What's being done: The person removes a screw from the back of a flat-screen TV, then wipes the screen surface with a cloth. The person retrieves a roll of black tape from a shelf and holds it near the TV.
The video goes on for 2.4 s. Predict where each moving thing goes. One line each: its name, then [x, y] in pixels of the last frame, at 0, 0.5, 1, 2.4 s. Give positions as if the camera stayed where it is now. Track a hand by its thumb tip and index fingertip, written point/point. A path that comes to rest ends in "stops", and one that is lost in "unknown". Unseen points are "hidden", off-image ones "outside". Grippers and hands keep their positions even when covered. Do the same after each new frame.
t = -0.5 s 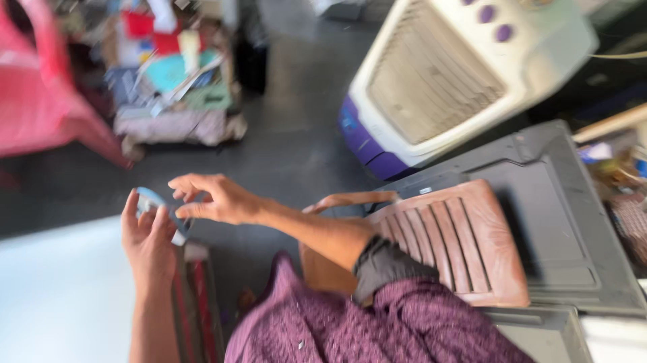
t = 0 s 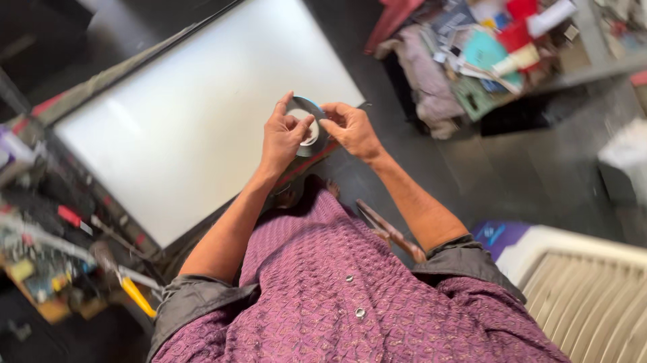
roll of black tape with blue edge: [303, 126] [323, 122] [309, 101] [308, 41]
left hand: [312, 117]/[293, 91] [315, 102]/[315, 102] [292, 87]/[293, 87] [317, 54]/[315, 34]
right hand: [323, 121]/[319, 111] [331, 101]/[325, 97] [323, 85]/[318, 78] [323, 31]/[320, 29]

